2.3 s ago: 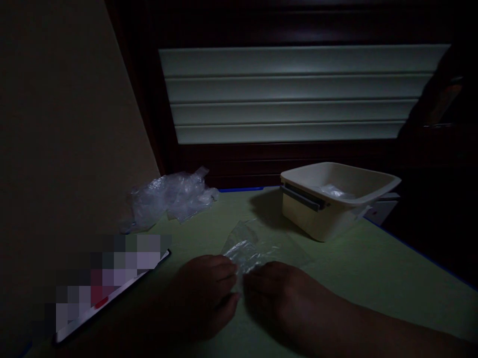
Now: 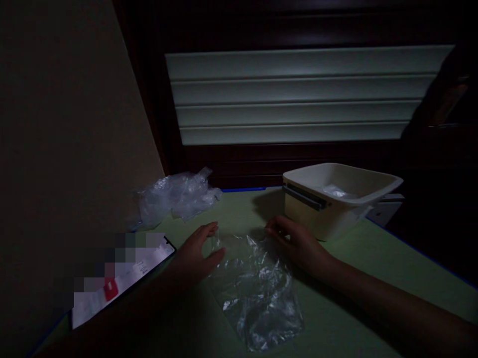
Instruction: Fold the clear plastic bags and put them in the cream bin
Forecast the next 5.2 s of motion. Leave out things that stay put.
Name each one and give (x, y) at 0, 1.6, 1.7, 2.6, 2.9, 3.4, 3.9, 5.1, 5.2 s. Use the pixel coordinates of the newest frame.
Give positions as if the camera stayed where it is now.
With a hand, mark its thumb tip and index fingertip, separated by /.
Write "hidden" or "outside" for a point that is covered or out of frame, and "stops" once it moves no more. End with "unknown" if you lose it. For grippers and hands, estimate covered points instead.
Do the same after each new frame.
clear plastic bag: (256, 286) (258, 279) (258, 279) (260, 279) (261, 279) (257, 279) (256, 277) (257, 269) (256, 270)
left hand: (221, 248)/(216, 224) (207, 251)/(220, 255) (209, 251)/(219, 255) (210, 255)/(219, 259) (211, 255)/(218, 258) (215, 248)/(224, 245) (222, 252)/(224, 250) (222, 255)/(220, 249) (221, 257)/(220, 249)

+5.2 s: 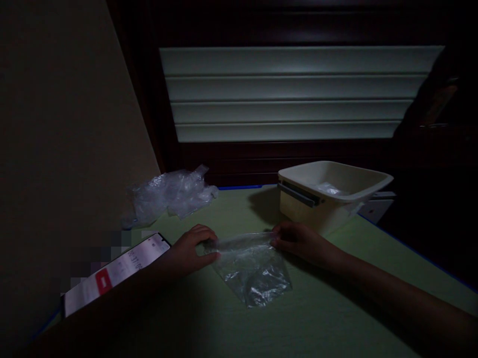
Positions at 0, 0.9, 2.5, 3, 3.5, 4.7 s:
clear plastic bag: (252, 266) (251, 270) (256, 266) (229, 260) (257, 264) (248, 257)
left hand: (217, 254)/(216, 246) (216, 251)/(222, 254) (208, 266)/(217, 274) (210, 274)/(220, 270) (209, 274)/(216, 273) (223, 256)/(220, 258)
right hand: (271, 243)/(272, 241) (274, 245)/(273, 248) (276, 239)/(258, 234) (235, 285)/(229, 250) (289, 256)/(277, 251) (268, 253)/(265, 228)

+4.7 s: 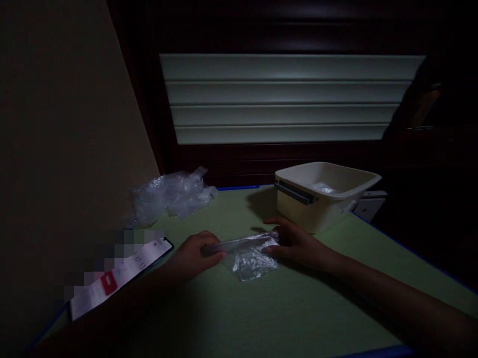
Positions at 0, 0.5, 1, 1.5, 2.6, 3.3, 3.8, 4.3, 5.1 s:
clear plastic bag: (247, 254) (247, 254) (250, 261) (239, 262) (248, 250) (256, 250) (248, 246) (246, 254) (247, 253)
left hand: (223, 253)/(220, 256) (223, 256)/(222, 257) (220, 259)/(226, 264) (231, 263)/(228, 269) (232, 287)/(242, 261) (234, 287)/(242, 267) (234, 288)/(243, 269) (231, 283)/(248, 265) (232, 267)/(245, 263)
right hand: (266, 250)/(263, 226) (267, 252)/(265, 242) (280, 252)/(272, 255) (257, 311)/(243, 258) (251, 291)/(243, 242) (285, 280)/(275, 242) (279, 257)/(267, 254) (265, 260)/(247, 259) (262, 264)/(258, 268)

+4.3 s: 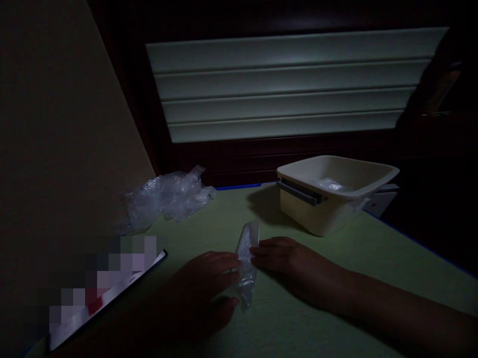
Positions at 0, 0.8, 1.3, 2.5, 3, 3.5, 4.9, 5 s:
left hand: (230, 298)/(248, 278) (232, 277)/(246, 273) (236, 271)/(242, 274) (236, 270)/(242, 244) (242, 273)/(250, 270) (237, 274)/(246, 262) (233, 260)/(237, 258) (232, 259)/(236, 257)
right hand: (268, 269)/(249, 267) (266, 273)/(261, 277) (265, 281)/(248, 268) (259, 277)/(261, 262) (260, 277)/(251, 269) (262, 279)/(247, 271) (254, 269)/(245, 260) (254, 269)/(244, 259)

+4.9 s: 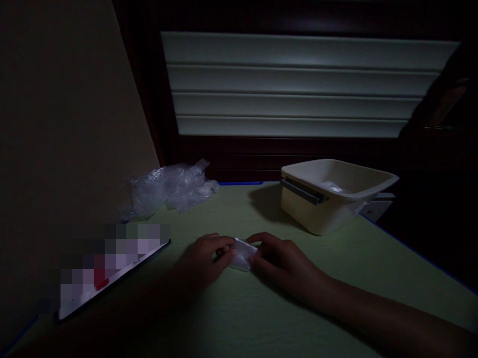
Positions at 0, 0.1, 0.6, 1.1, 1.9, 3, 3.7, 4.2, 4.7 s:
clear plastic bag: (242, 255) (242, 254) (239, 260) (242, 268) (248, 252) (246, 261) (244, 263) (249, 257) (249, 257)
left hand: (233, 250)/(236, 250) (231, 250)/(235, 249) (234, 258)/(230, 249) (236, 261)/(230, 262) (234, 259)/(242, 233) (234, 252)/(236, 250) (241, 255)/(237, 260) (240, 256)/(236, 263) unknown
right hand: (253, 259)/(244, 251) (253, 260)/(244, 250) (252, 260)/(244, 258) (254, 263)/(247, 261) (251, 251)/(259, 254) (247, 262)/(253, 264) (247, 266)/(250, 261) (252, 254)/(252, 254) (256, 246)/(257, 253)

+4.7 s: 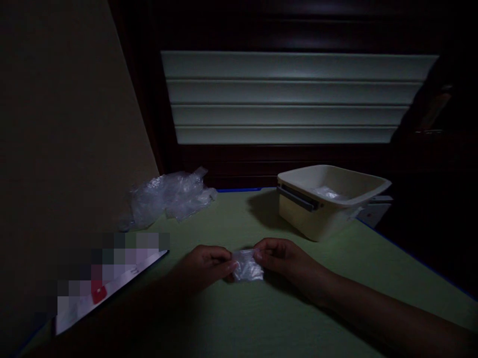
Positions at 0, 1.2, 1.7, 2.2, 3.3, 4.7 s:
clear plastic bag: (247, 266) (338, 195) (330, 195) (333, 194) (327, 195) (327, 195)
right hand: (253, 255)/(255, 262) (331, 169)/(329, 167) (327, 165)/(325, 162) (316, 161)/(316, 157) (188, 208)/(186, 200) unknown

